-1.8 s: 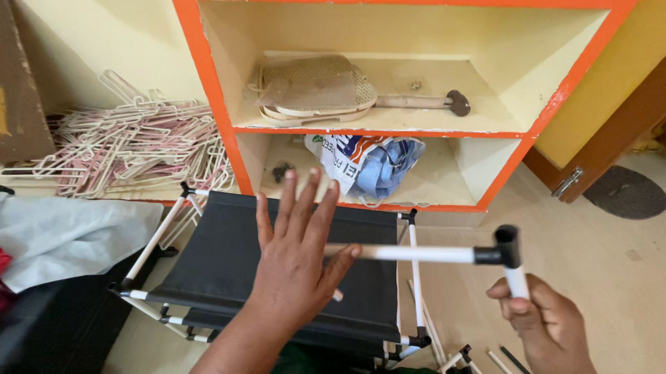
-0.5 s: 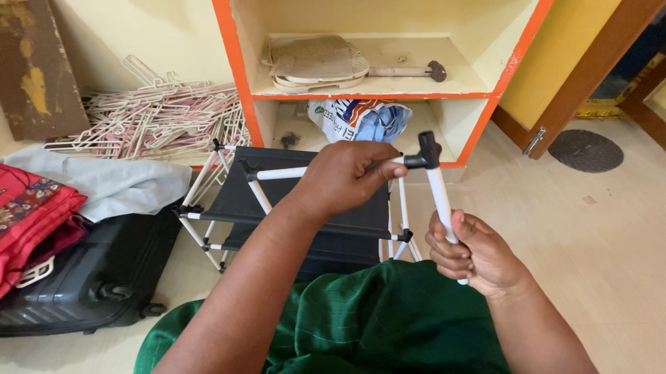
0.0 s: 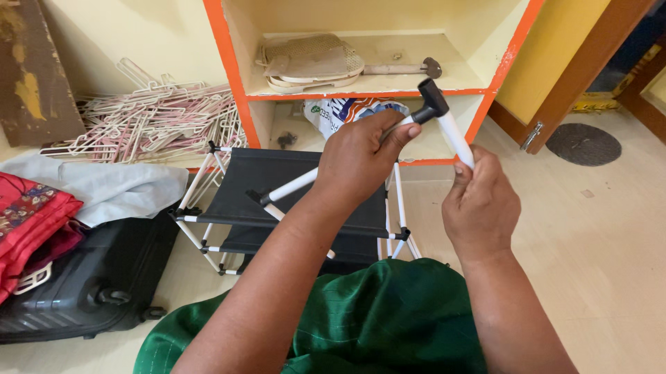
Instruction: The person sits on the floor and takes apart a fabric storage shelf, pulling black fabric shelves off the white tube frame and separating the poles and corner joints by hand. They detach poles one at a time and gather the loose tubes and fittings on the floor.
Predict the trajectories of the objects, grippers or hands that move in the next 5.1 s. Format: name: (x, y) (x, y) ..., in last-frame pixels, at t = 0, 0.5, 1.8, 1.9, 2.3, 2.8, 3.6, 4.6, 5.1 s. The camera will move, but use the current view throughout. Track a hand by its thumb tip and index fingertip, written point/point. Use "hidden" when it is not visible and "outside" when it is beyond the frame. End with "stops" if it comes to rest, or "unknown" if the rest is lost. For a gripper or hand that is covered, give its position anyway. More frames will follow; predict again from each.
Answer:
white crossbar with black corner joints: (343, 158) (307, 116) (372, 165) (419, 192) (507, 293) (475, 353) hidden hidden hidden
short white tube: (466, 161) (393, 210) (470, 250) (489, 237) (516, 280) hidden hidden hidden hidden
short white tube: (297, 229) (351, 230) (457, 248) (477, 241) (511, 286) hidden hidden hidden hidden
left hand: (414, 133)/(399, 134) (312, 59)/(327, 66) (373, 144)/(389, 159) (417, 176)/(431, 187) (489, 257)/(485, 241) (422, 233)/(429, 228) (389, 249)/(392, 234) (410, 245)/(395, 243) (412, 249)/(396, 248)
right hand: (458, 164)/(466, 158) (405, 220)/(402, 209) (444, 247)/(435, 251) (464, 237)/(456, 234) (503, 299)/(501, 288) (455, 357)/(467, 356) (402, 260)/(397, 248) (398, 267)/(396, 265) (399, 267)/(398, 263)

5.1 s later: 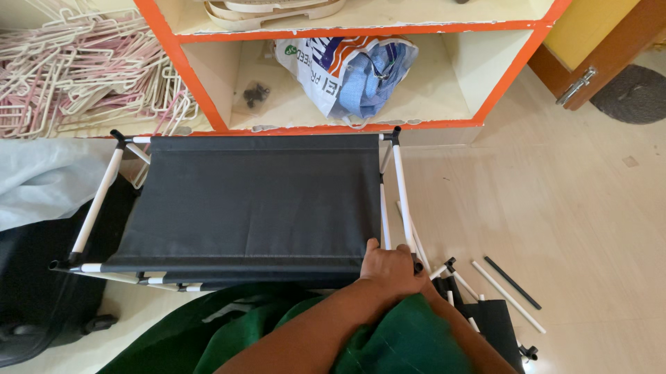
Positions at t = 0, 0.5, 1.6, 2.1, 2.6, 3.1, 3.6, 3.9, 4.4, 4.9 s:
black fabric shelf with two rods: (253, 205) (252, 208) (273, 210) (260, 208) (270, 197) (281, 197) (280, 188) (267, 186) (273, 188) (275, 225)
white tube rack frame with fabric base: (258, 237) (258, 241) (281, 248) (282, 247) (275, 253) (272, 259) (266, 261) (251, 251) (258, 255) (265, 272)
white crossbar with black corner joints: (403, 199) (403, 199) (425, 187) (388, 195) stops
short white tube: (386, 159) (386, 158) hidden hidden hidden hidden hidden hidden hidden (366, 161)
left hand: (424, 273)/(400, 265) (426, 274)/(404, 267) (392, 255)/(406, 235) (109, 256)/(83, 237) (110, 265)/(105, 250) (86, 281)/(93, 268) (128, 223)/(99, 206) (128, 209)/(115, 201) (100, 200)/(100, 197) (272, 235)/(268, 187)
right hand: (400, 266)/(399, 260) (399, 266)/(399, 261) (422, 252)/(421, 254) (365, 228)/(369, 218) (190, 264)/(182, 256) (239, 250)/(228, 241) (211, 210)/(190, 185) (168, 200)/(173, 185) (172, 208)/(182, 191) (195, 267)/(192, 254)

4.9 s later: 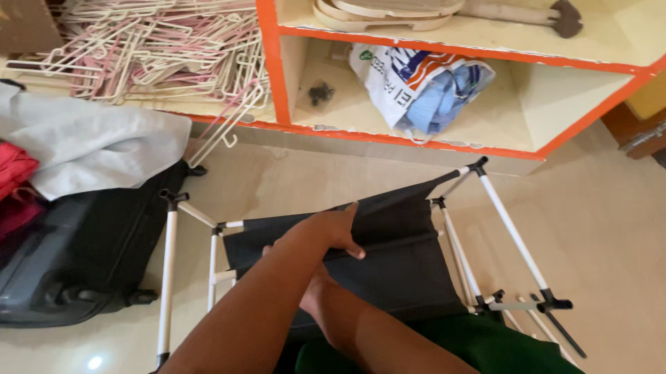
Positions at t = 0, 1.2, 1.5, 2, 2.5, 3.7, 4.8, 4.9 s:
black fabric shelf with two rods: (349, 237) (320, 227) (325, 248) (349, 226) (497, 297) outside (559, 348) (559, 348)
black fabric shelf with two rods: (369, 289) (369, 289) (369, 289) (369, 289) (369, 289) (369, 289) (375, 220) (374, 222)
white tube rack frame with fabric base: (343, 291) (343, 291) (335, 281) (332, 266) (332, 266) (332, 266) (336, 239) (336, 239)
white crossbar with black corner joints: (514, 234) (514, 234) (508, 230) (528, 244) (528, 244) (528, 244) (507, 199) (507, 203)
short white tube: (513, 306) (513, 306) (513, 306) (513, 306) (513, 306) (513, 306) (493, 270) (487, 277)
short white tube: (456, 185) (456, 185) (455, 191) (478, 191) (512, 191) (512, 191) (471, 160) (473, 165)
left hand: (355, 251)/(352, 198) (310, 241)/(309, 224) (326, 244)/(306, 231) (330, 247)/(312, 231) (448, 298)/(466, 259) (343, 284)/(359, 261) (354, 274)/(356, 260) (356, 277)/(357, 255)
right hand: (272, 271)/(268, 255) (342, 293)/(338, 287) (486, 202)/(497, 200) (534, 174)/(533, 172) (516, 338)/(533, 300) outside (443, 274)/(442, 271) (440, 278)/(437, 272)

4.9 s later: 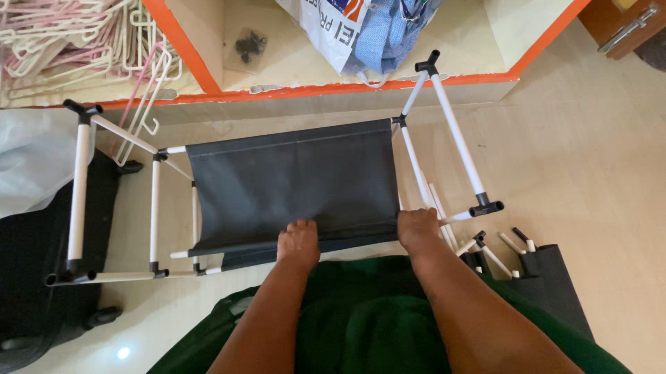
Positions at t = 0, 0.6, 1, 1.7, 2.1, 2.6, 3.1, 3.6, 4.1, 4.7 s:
black fabric shelf with two rods: (295, 187) (271, 192) (263, 192) (277, 192) (288, 202) (289, 197) (285, 189) (291, 192) (269, 186) (265, 182)
white tube rack frame with fabric base: (291, 208) (271, 209) (271, 209) (288, 231) (288, 231) (297, 227) (300, 240) (307, 235) (306, 237) (309, 228)
white crossbar with black corner joints: (458, 135) (435, 154) (432, 158) (450, 174) (450, 174) (449, 169) (481, 179) (488, 182) stops
short white tube: (456, 218) (453, 247) (435, 240) hidden hidden hidden hidden hidden hidden hidden
short white tube: (413, 96) (400, 109) (391, 114) (410, 125) (410, 125) (406, 128) (431, 133) (438, 132) stops
left hand: (315, 245)/(314, 221) (385, 252)/(385, 241) (378, 251)/(373, 247) (382, 267)/(384, 259) (354, 176)/(356, 155) (354, 174)/(349, 175) (365, 179)/(358, 179) (343, 186)/(340, 171) (197, 198)/(174, 181) (194, 189)/(168, 178)
right hand: (407, 228)/(404, 222) (402, 250)/(401, 242) (410, 249)/(410, 244) (382, 185)/(392, 187) (376, 210)/(381, 205) (399, 163)/(409, 162) (416, 155)/(421, 158) (386, 167)/(395, 167) (276, 184)/(284, 174) (293, 156)/(306, 162)

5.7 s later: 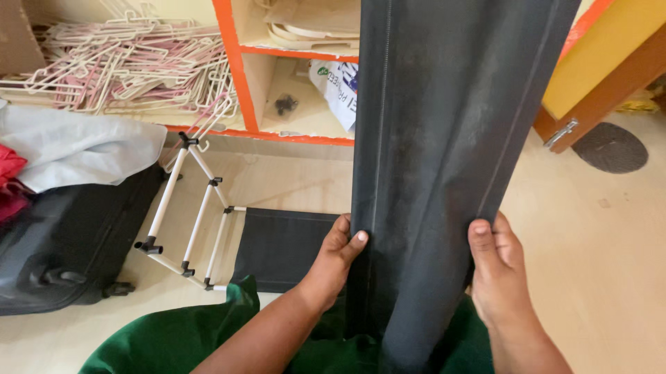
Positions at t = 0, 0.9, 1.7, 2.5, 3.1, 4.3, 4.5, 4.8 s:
black fabric shelf with two rods: (442, 156) outside (461, 291) stops
white tube rack frame with fabric base: (291, 244) (291, 244) (300, 241) (271, 221) (269, 234) (221, 243) (228, 237) (261, 227)
white crossbar with black corner joints: (445, 217) (445, 217) (426, 207) (348, 111) (370, 110) (425, 155) (442, 158) (488, 134)
short white tube: hidden hidden (421, 271) (354, 196) (372, 171) (475, 205) (496, 207) (549, 210)
short white tube: (418, 184) (418, 184) (406, 177) (353, 112) hidden (366, 176) (375, 175) (401, 151)
left hand: (369, 227)/(373, 210) (421, 241)/(424, 228) (302, 250)/(301, 241) (368, 234)/(365, 213) (384, 235)/(380, 221) (340, 229)/(328, 229) (338, 229)/(327, 229) (327, 234)/(316, 233)
right hand: (485, 206)/(470, 185) outside (427, 254)/(427, 249) (342, 196)/(346, 187) (380, 161)/(373, 190) (473, 201)/(492, 191) (464, 192)/(485, 182) (394, 182)/(409, 177)

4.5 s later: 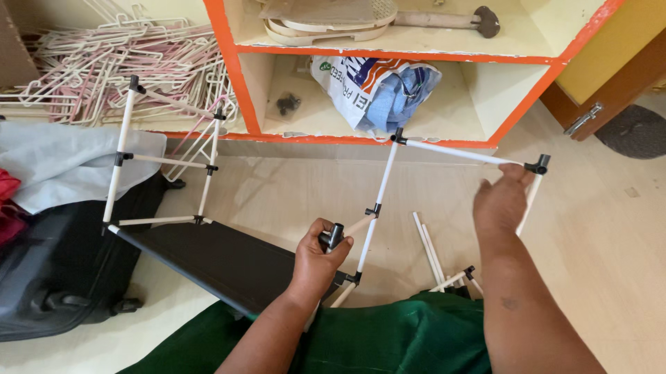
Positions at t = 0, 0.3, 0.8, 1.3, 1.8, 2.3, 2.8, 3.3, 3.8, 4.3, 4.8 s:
white tube rack frame with fabric base: (234, 249) (271, 235) (278, 240) (260, 239) (260, 227) (276, 207) (263, 216) (268, 237) stops
white crossbar with black corner joints: (465, 154) (527, 123) (536, 136) (474, 157) (438, 101) (449, 107) (354, 66) (319, 137) (276, 213) (229, 186) (240, 187)
short white tube: (529, 205) (596, 208) (622, 233) (581, 221) (499, 95) (420, 64) (342, 32) (327, 175) (273, 282) (291, 268) (319, 263)
short white tube: (386, 173) (420, 143) (423, 152) (349, 174) (359, 182) (370, 173) (362, 169) (384, 155) (401, 177) (365, 215) (321, 265)
left hand: (352, 238)/(341, 238) (342, 245)/(329, 245) (329, 269)/(341, 262) (375, 223)/(373, 206) (376, 211)/(370, 193) (388, 196)/(376, 185) (372, 196)/(363, 183) (322, 152)/(308, 132) (345, 153)/(344, 168) (239, 110)/(262, 128) (230, 152)/(249, 160)
right hand: (484, 185)/(506, 172) (406, 178)/(420, 170) (414, 146)/(411, 170) (339, 174)/(344, 185) (347, 175)/(357, 189) (367, 162)/(369, 180) (360, 166)/(364, 182) (392, 167)/(390, 182) (389, 181)/(411, 180) (361, 219)/(363, 201) (334, 269)/(350, 259)

